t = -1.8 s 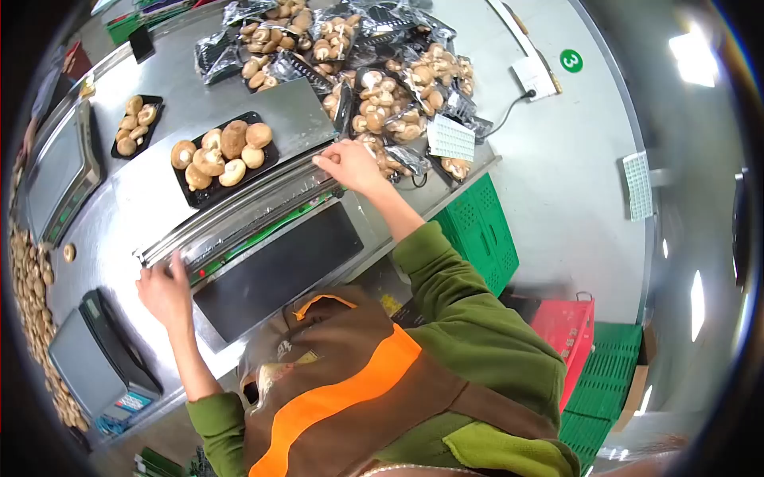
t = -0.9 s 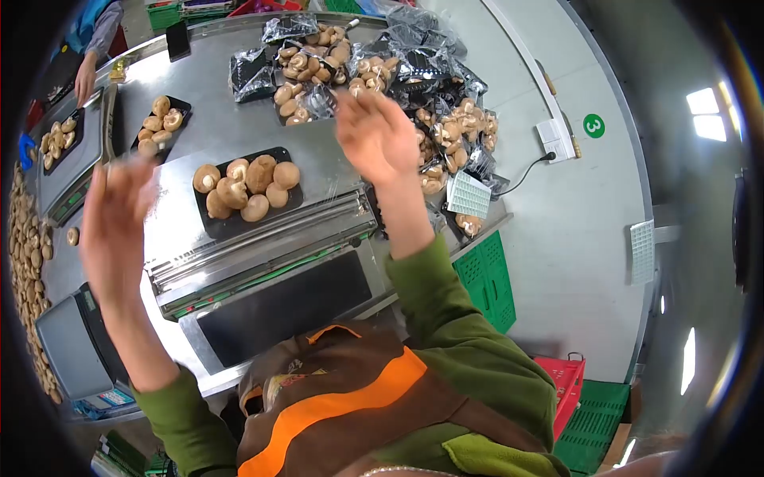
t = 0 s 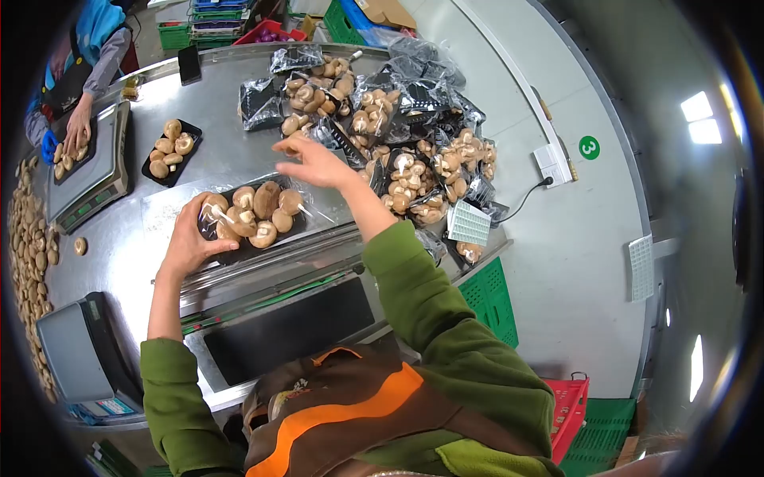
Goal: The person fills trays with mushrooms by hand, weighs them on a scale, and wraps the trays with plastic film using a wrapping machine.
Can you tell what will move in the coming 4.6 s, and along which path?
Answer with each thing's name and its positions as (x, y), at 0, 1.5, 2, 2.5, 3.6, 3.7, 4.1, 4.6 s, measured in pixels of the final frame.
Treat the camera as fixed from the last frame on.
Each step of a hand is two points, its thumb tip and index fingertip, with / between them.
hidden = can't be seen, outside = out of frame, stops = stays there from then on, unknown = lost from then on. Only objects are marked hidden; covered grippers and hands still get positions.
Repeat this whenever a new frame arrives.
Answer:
black tray of mushrooms: hidden (253, 215) (276, 232) (305, 329) (304, 430) (300, 423) (321, 429) (321, 426)
right hand: (281, 163)/(278, 148) (306, 183)/(298, 197) (354, 208)/(342, 219) (363, 315)/(357, 323) (338, 404)/(322, 405) (331, 387)/(317, 383) (356, 404)/(357, 401) (385, 432)/(360, 406)

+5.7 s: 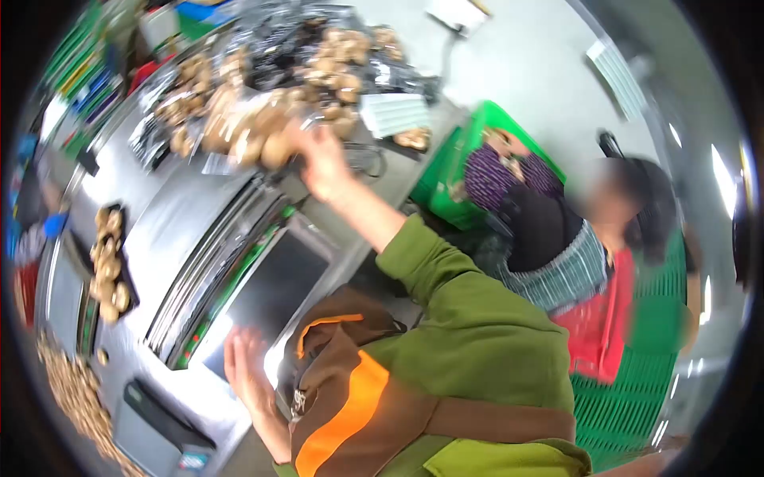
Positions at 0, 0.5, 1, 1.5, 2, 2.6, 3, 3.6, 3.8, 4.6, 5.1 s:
black tray of mushrooms: (111, 290) (111, 290) (146, 240) (173, 234) (173, 234) (181, 232) (180, 235) (244, 294) (269, 299) (282, 390) (281, 379)
left hand: (231, 343)/(232, 328) (124, 318)/(99, 336) (151, 250)/(120, 237) (150, 327)/(140, 330) (169, 324)/(174, 338) (134, 245)/(133, 242) (137, 276)/(148, 282) (191, 337)/(208, 349) (211, 336)/(224, 348) (247, 367)/(250, 345) (276, 365)/(294, 351)
right hand: (296, 129)/(300, 118) (84, 249)/(86, 231) (130, 245)/(131, 223) (224, 195)/(238, 191) (224, 231)/(237, 234) (169, 166)/(174, 185) (186, 185)/(195, 203) (266, 253)/(281, 261) (297, 260)/(310, 268) (334, 199)/(315, 199) (343, 381)/(309, 350)

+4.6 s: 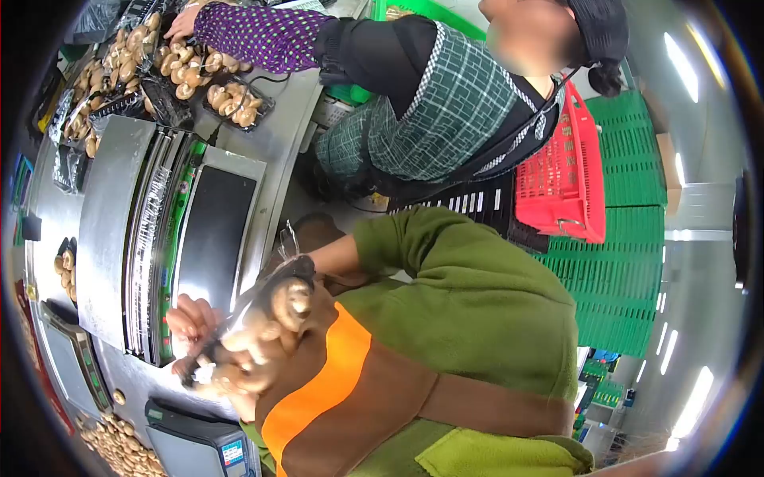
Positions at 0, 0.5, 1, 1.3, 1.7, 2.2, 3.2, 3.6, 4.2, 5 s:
black tray of mushrooms: (257, 334) (249, 322) (233, 102) stops
black tray of mushrooms: (67, 270) (67, 270) (67, 270) (67, 270) (67, 270) (67, 270) (67, 270) (60, 267) (101, 241) (104, 237)
left hand: (198, 318)/(198, 295) (214, 301)/(231, 279) (214, 317)/(224, 297) (233, 343)/(236, 324) (259, 421)/(254, 405) (225, 426)/(222, 412) (81, 309)/(86, 305) (62, 301)/(65, 301) (89, 288)/(95, 283) (131, 308)/(132, 315)
right hand: (202, 100)/(189, 111) (262, 285)/(220, 264) (145, 131)/(137, 151) (173, 339)/(176, 340) (256, 393)/(254, 386) (213, 408)/(212, 397) (59, 236)/(61, 233) (58, 235)/(57, 232) (109, 201)/(109, 192) (155, 164)/(169, 144)

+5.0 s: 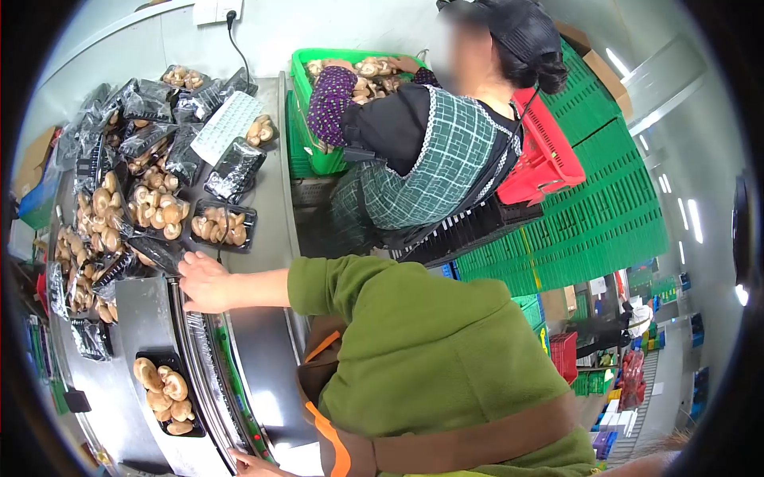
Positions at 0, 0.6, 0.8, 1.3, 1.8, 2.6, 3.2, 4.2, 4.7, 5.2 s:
black tray of mushrooms: (167, 395) (167, 395) (167, 395) (169, 395) (170, 401) (272, 371) (304, 370) (212, 354) hidden hidden
left hand: (231, 446)/(232, 450) (227, 463)/(242, 467) outside (158, 434)/(152, 430) (189, 452)/(192, 450) (263, 430)/(280, 436) (260, 392)/(268, 386) (303, 401)/(303, 390) (343, 421)/(327, 422) outside
right hand: (189, 313)/(191, 289) (179, 340)/(192, 342) (140, 334)/(156, 335) (113, 352)/(127, 359) (138, 353)/(151, 356) (253, 315)/(267, 314) (296, 345)/(293, 361) (196, 292)/(204, 308) (283, 451)/(282, 450) outside

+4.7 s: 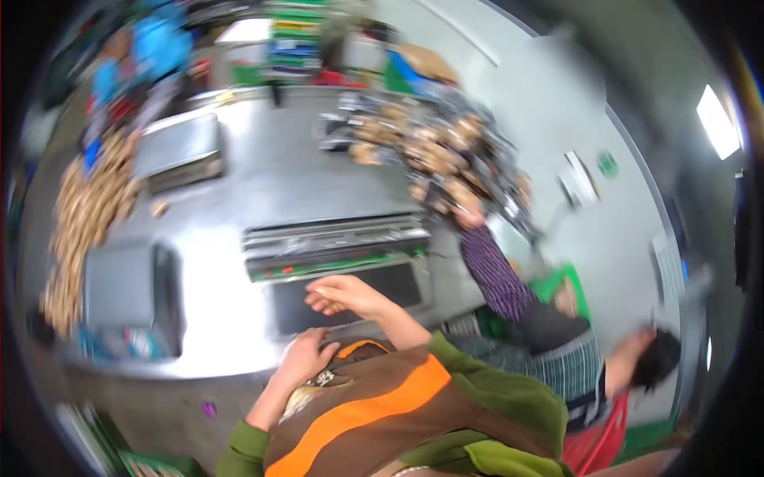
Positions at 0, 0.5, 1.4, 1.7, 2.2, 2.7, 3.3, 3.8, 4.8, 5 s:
crumpled blue cloth: (98, 346) (98, 346) (98, 346) (95, 335) (106, 328) (94, 346) (99, 351) (106, 352) stops
left hand: (335, 346)/(327, 333) (218, 424)/(215, 414) (135, 450)/(138, 447) (112, 433)/(115, 431) (65, 392)/(68, 388) (81, 354)/(76, 337) (80, 349)/(85, 342) unknown
right hand: (321, 287)/(310, 288) (190, 394)/(192, 388) (97, 364)/(86, 348) (103, 346)/(99, 323) (108, 342)/(110, 327) (97, 355)/(98, 350) (93, 325)/(103, 320) (43, 323)/(47, 321) (39, 319)/(42, 318) (46, 317)/(50, 317)

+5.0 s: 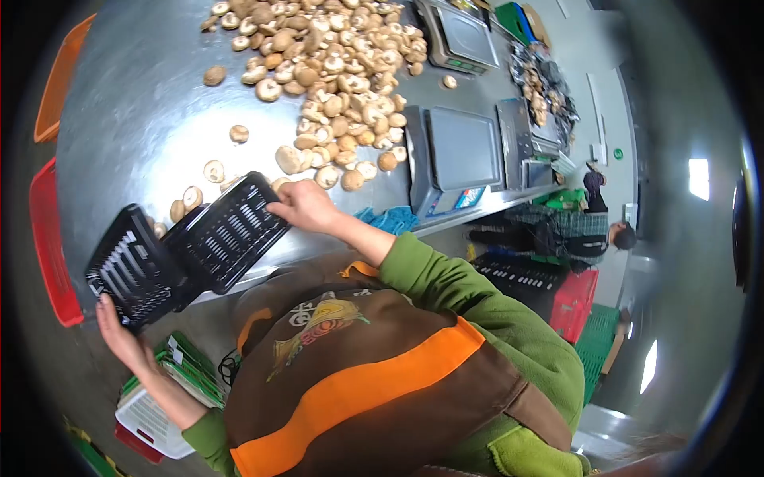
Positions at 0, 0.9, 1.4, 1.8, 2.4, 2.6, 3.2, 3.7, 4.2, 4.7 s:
black plastic tray: (233, 233) (345, 212) (342, 211) (334, 216) (366, 219) (355, 201) (327, 139) (350, 154) (451, 144) (467, 147)
black plastic tray: (134, 268) (305, 185) (303, 180) (311, 109) (250, 86) stops
black plastic tray: hidden hidden hidden (332, 160) (254, 113) stops
handful of brown mushrooms: hidden hidden hidden hidden hidden hidden (336, 124) (361, 150) (457, 142) (469, 145)
left hand: (101, 297)/(105, 290) (301, 170)/(295, 141) (302, 164)/(298, 156) (297, 187)/(300, 173) (304, 210)/(291, 214) (290, 199)/(295, 216) (327, 112)/(323, 116) (333, 124)/(330, 123) (391, 150)/(386, 146) (366, 181)/(364, 181)
right hand: (273, 211)/(289, 207) (388, 209)/(392, 214) (387, 208)/(388, 210) (393, 161)/(385, 159) (413, 206)/(413, 206) (397, 189)/(400, 193) (366, 121)/(369, 121) (395, 153)/(389, 146) (483, 158)/(478, 151) (491, 183)/(489, 180)

